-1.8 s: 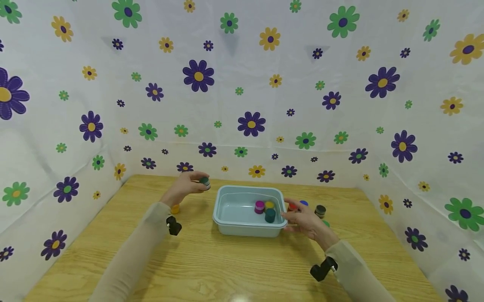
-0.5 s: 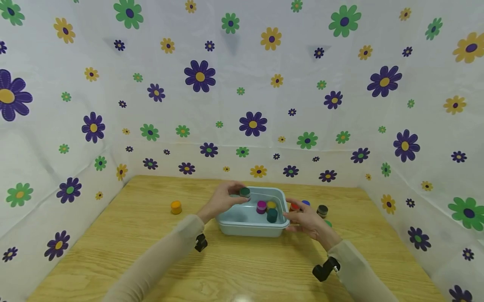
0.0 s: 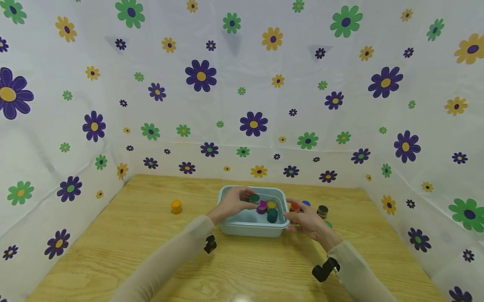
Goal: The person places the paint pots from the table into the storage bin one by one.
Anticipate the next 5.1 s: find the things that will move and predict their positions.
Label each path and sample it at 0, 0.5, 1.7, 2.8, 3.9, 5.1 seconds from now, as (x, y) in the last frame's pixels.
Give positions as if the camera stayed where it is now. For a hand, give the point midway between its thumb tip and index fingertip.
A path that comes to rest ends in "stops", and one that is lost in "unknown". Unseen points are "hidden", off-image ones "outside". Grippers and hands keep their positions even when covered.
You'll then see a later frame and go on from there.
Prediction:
dark green paint pot: (254, 200) (256, 208) (260, 214) stops
left hand: (258, 199) (258, 208) (260, 210) (250, 194) (209, 187) (183, 203)

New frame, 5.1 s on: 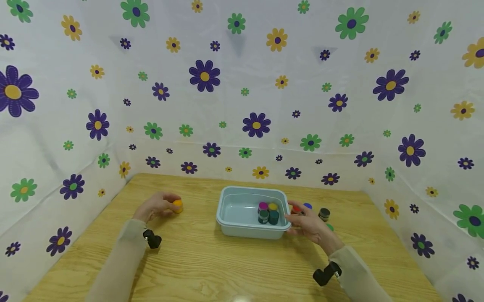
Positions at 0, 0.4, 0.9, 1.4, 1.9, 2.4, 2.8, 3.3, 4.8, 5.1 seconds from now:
orange paint pot: (177, 205) (177, 205) (183, 202) (190, 193) (202, 187) (214, 186) (222, 184) (232, 190) (250, 201) (252, 204)
left hand: (184, 203) (184, 204) (190, 200) (196, 190) (209, 185) (219, 184) (227, 183) (237, 188) (254, 201) (254, 203)

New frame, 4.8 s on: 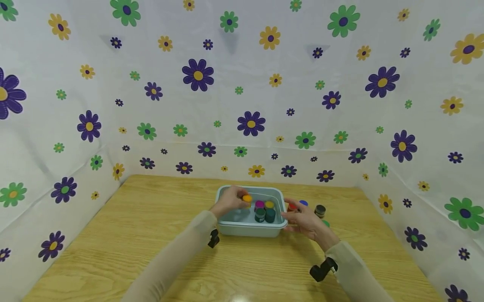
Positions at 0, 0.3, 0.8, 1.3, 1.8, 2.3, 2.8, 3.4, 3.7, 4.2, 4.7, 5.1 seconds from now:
left hand: (251, 200) (250, 202) (251, 204) (251, 204) (250, 203) (249, 197) (247, 189) (231, 194) (225, 198) (221, 200) stops
right hand: (282, 204) (282, 204) (282, 204) (282, 204) (282, 204) (282, 204) (283, 205) (285, 206) (289, 206) (296, 205) (298, 217) (299, 220)

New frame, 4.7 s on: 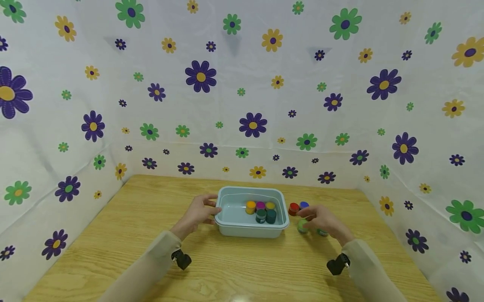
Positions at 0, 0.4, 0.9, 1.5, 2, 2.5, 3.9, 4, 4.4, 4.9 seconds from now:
lime green paint pot: (303, 226) (302, 225) (297, 225) (294, 214) (294, 203) (286, 198) (252, 206) (251, 207) (251, 212) (251, 214)
right hand: (299, 218) (300, 221) (294, 222) (291, 211) (291, 199) (283, 195) (250, 203) (250, 205) (249, 209) (250, 212)

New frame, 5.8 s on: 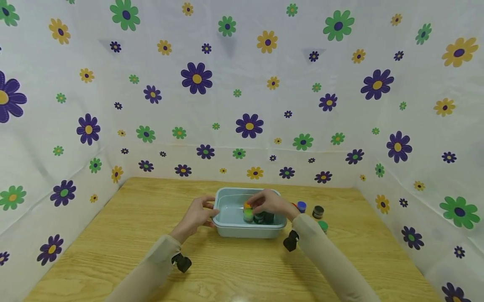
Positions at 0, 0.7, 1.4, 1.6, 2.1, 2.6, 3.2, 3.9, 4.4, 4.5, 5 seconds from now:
medium green paint pot: (323, 226) (323, 226) (323, 226) (323, 226) (323, 226) (323, 226) (321, 226) (316, 226) (302, 219) (300, 216) (288, 204)
right hand: (251, 206) (264, 199) (287, 200) (294, 202) (307, 209) (314, 220) (315, 226) (310, 223) (298, 217) (296, 215) (283, 203)

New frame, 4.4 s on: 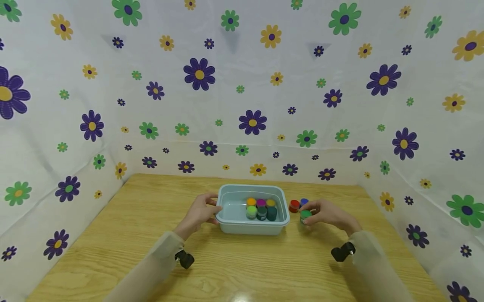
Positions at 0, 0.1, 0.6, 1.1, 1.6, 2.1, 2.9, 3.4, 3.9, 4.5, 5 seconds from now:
medium green paint pot: (306, 216) (303, 214) (291, 202) (276, 198) (263, 198) (252, 197) (242, 199) (242, 203) stops
right hand: (301, 214) (299, 212) (286, 201) (272, 198) (260, 197) (250, 196) (240, 196) (242, 199) (241, 202) (244, 199) (253, 195)

